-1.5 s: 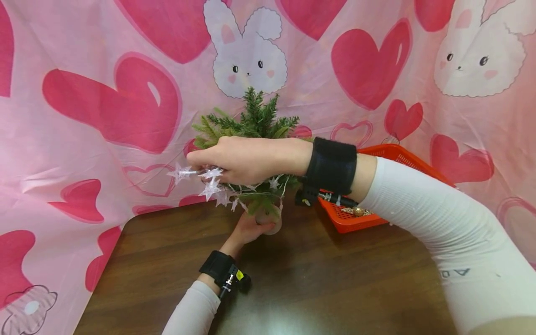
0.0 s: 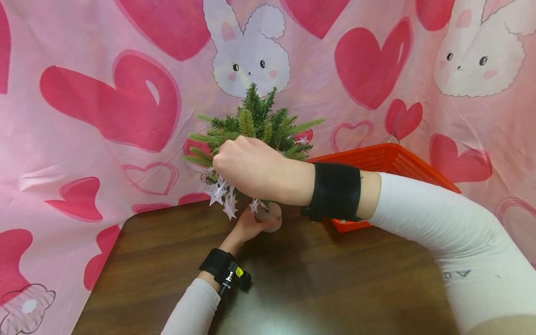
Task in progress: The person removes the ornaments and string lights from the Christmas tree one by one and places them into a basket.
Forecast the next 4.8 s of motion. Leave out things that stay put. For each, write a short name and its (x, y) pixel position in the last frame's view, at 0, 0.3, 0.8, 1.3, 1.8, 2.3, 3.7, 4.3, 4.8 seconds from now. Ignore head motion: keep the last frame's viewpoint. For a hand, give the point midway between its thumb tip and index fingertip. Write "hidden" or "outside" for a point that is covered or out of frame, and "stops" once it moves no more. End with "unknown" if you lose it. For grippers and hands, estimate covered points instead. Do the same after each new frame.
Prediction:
star string lights: hidden (224, 195) (222, 198) (226, 200) (229, 203) (230, 202) (235, 192) (239, 193) (234, 193)

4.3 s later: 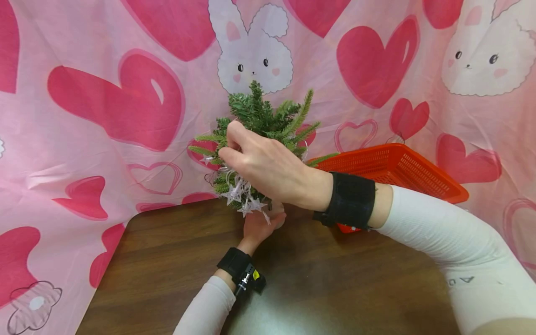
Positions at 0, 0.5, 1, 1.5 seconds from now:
star string lights: (240, 191) (235, 190) (236, 186) (242, 179)

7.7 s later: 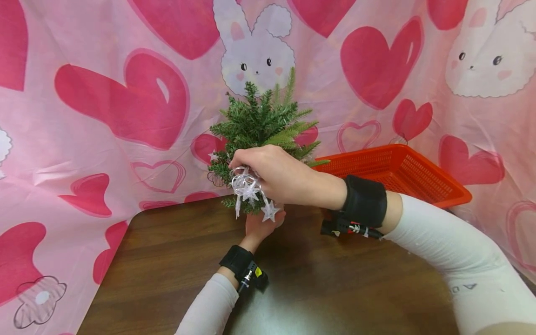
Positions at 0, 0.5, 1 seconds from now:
left hand: (260, 194) (278, 205) (282, 211)

